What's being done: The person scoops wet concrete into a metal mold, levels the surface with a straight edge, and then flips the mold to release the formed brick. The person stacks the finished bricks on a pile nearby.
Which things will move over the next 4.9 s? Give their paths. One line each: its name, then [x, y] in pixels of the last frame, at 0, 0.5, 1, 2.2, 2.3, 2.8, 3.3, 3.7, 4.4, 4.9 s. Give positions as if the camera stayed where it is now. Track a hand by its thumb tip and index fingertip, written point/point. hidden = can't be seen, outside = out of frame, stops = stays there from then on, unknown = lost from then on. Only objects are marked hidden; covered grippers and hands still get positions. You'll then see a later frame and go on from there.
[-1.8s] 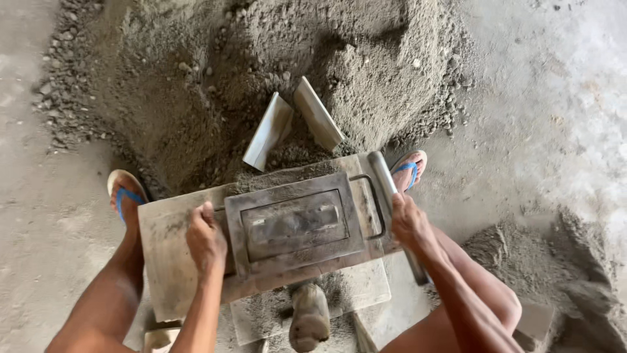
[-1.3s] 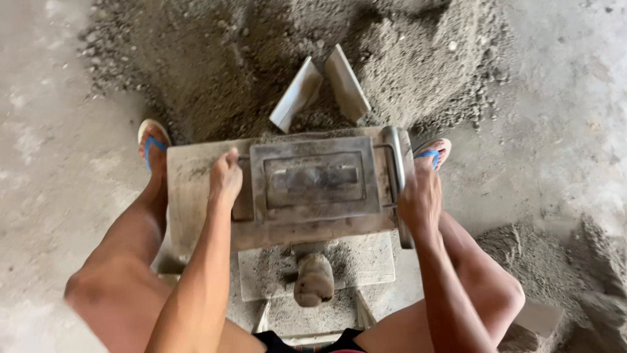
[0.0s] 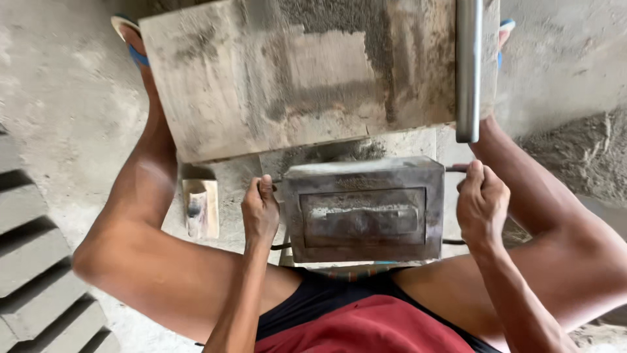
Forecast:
metal brick mold with handles: [362, 211] [346, 168] [329, 174] [329, 174] [329, 174] [329, 174] [329, 174] [329, 174] [329, 174] hidden
dark metal mold lid: [362, 218] [348, 208] [348, 208] [348, 208] [348, 208] [370, 229] [345, 171] [178, 74] [190, 90] [190, 90]
gray concrete brick: hidden [353, 196] [353, 196] [353, 196] [353, 196] [353, 196] [353, 196] [353, 196] [358, 209] [355, 176]
left hand: [264, 185]/[273, 198] [281, 176]/[282, 179] [108, 23]/[114, 3] outside [207, 29]/[223, 6] [379, 266]/[371, 223] [346, 212]/[323, 174] [214, 101]/[172, 98] [265, 181]/[294, 190] [255, 134]/[289, 142]
right hand: [474, 168]/[460, 189] [418, 158]/[410, 163] [213, 170]/[187, 151] outside [280, 20]/outside [436, 257]/[429, 216] [396, 210]/[381, 155] [187, 68]/[152, 29] [450, 183]/[421, 183] [421, 130]/[402, 143]

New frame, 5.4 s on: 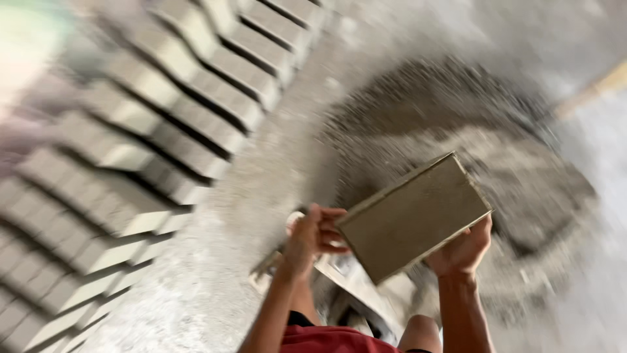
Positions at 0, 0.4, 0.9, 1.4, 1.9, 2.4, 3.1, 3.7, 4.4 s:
gray concrete brick: [413, 218] [214, 142] [15, 138] [110, 164] [148, 166] [147, 166] [141, 171] [141, 171] hidden
black rectangular base plate: hidden hidden [52, 177] [136, 177] [172, 177] [172, 175] [195, 175] [107, 211] outside
left hand: [318, 216]/[350, 224] [164, 210]/[200, 199] outside [87, 175]/[96, 171] [132, 175]/[135, 174] [129, 176]/[136, 175] [196, 215]/[208, 215] [119, 258]/[126, 254] [391, 338]/[382, 335]
right hand: [488, 213]/[455, 193] [247, 102]/[228, 121] [63, 93]/[74, 112] [131, 149]/[135, 149] [161, 156]/[163, 157] [164, 158]/[165, 159] [163, 171]/[164, 174] [58, 202]/[78, 182] outside

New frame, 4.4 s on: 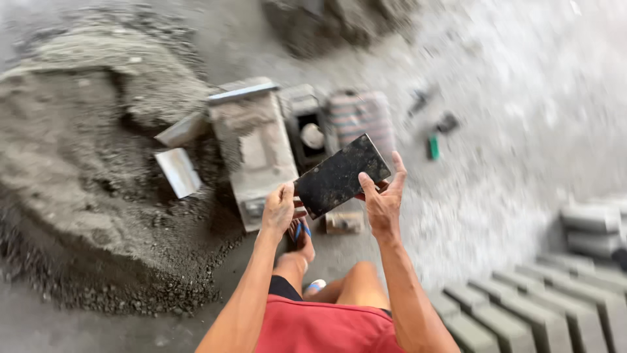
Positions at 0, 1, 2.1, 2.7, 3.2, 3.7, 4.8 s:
metal brick mold with handles: [309, 132] [309, 132] [309, 132] [311, 143] [314, 139] [262, 139] hidden
black rectangular base plate: [341, 176] [268, 129] [255, 143] [254, 143] [254, 143] [254, 143] hidden
pale flat scraper: [178, 173] [178, 173] [178, 173] [178, 173] [178, 173] [178, 173] [190, 157]
pale flat scraper: [183, 129] [183, 129] [183, 129] [183, 129] [183, 129] [183, 129] [149, 101]
left hand: [287, 192]/[293, 191] [266, 134]/[250, 151] [263, 148]/[254, 171] [315, 171]/[319, 176] [311, 174]/[318, 174] [259, 182]/[266, 177] [195, 164]/[190, 164]
right hand: [366, 178]/[391, 162] [273, 113]/[269, 104] [254, 118]/[247, 114] [308, 108]/[303, 107] [309, 105]/[310, 103] [242, 91]/[248, 99] [147, 99]/[148, 98]

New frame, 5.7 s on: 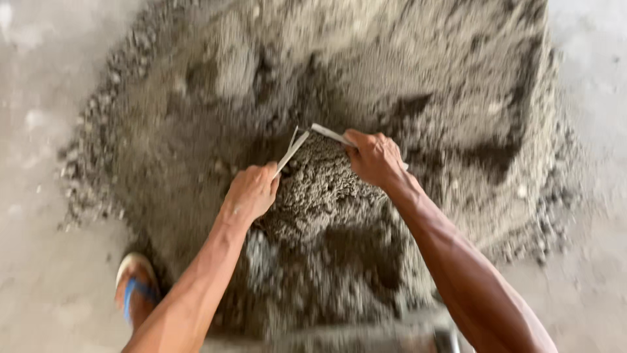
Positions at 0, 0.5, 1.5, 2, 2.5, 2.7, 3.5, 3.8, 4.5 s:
pale flat scraper: [289, 154] [248, 272] outside outside outside outside outside outside outside
pale flat scraper: [343, 140] [387, 227] [440, 269] [450, 338] outside outside [332, 345] outside outside
left hand: [276, 188]/[273, 189] [256, 284]/[246, 301] outside outside outside outside outside outside outside
right hand: [350, 154]/[347, 151] [392, 246]/[398, 262] outside/[445, 351] outside outside outside outside outside outside

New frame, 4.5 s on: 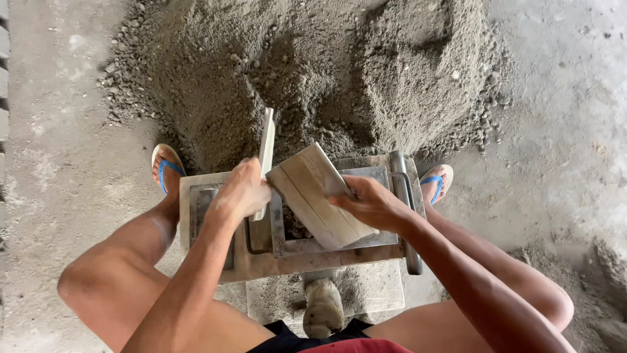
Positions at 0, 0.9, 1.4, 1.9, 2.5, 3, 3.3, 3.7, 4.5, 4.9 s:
pale flat scraper: [265, 162] [263, 106] [251, 119] [233, 139] [240, 152] [301, 177] [302, 186] [341, 194] [308, 104] [298, 120]
pale flat scraper: [321, 198] [308, 143] [313, 157] [298, 145] [325, 151] [337, 183] [376, 184] [335, 224] [338, 107] [352, 122]
left hand: [268, 194]/[261, 183] [265, 126]/[258, 121] [248, 137]/[243, 131] [229, 159]/[227, 160] [239, 173]/[236, 172] [292, 225]/[291, 204] [296, 230]/[294, 212] [309, 206]/[334, 198] [291, 128]/[291, 120] [260, 160]/[260, 169]
right hand: [330, 208]/[340, 213] [323, 141]/[320, 142] [315, 152]/[314, 154] [293, 141]/[293, 136] [316, 146]/[320, 146] [374, 201]/[350, 191] [402, 226]/[385, 199] [368, 222]/[363, 225] [359, 122]/[359, 118] [401, 162]/[401, 158]

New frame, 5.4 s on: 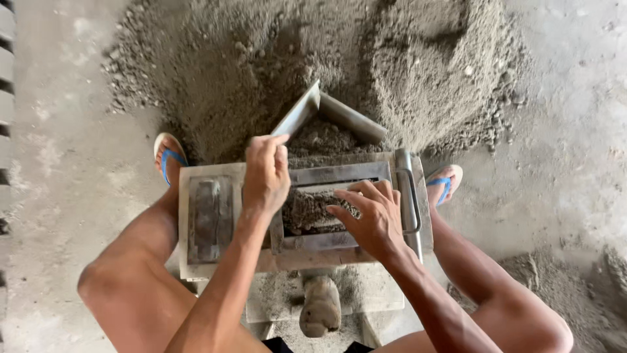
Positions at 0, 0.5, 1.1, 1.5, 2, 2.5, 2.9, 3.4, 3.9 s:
steel pipe: [409, 209] [409, 209] [409, 209] [409, 209] [409, 209] [409, 209] [409, 209] [422, 206] [465, 240]
wooden tamper block with handle: hidden hidden [159, 325] [159, 325] [125, 280] [257, 169] [318, 180] [350, 194] [346, 196]
left hand: [280, 151]/[286, 144] [358, 153]/[364, 144] [164, 183]/[179, 177] [114, 312]/[108, 305] [122, 295]/[106, 283] [281, 163]/[261, 143] [354, 185]/[328, 165] [397, 215]/[373, 184] [387, 219]/[368, 187]
right hand: [334, 210]/[341, 199] [399, 168]/[396, 168] [181, 177]/[177, 180] [26, 303]/[54, 310] [39, 240]/[92, 240] [357, 171]/[330, 171] [407, 164]/[394, 151] [413, 243]/[428, 248] [466, 223]/[448, 246]

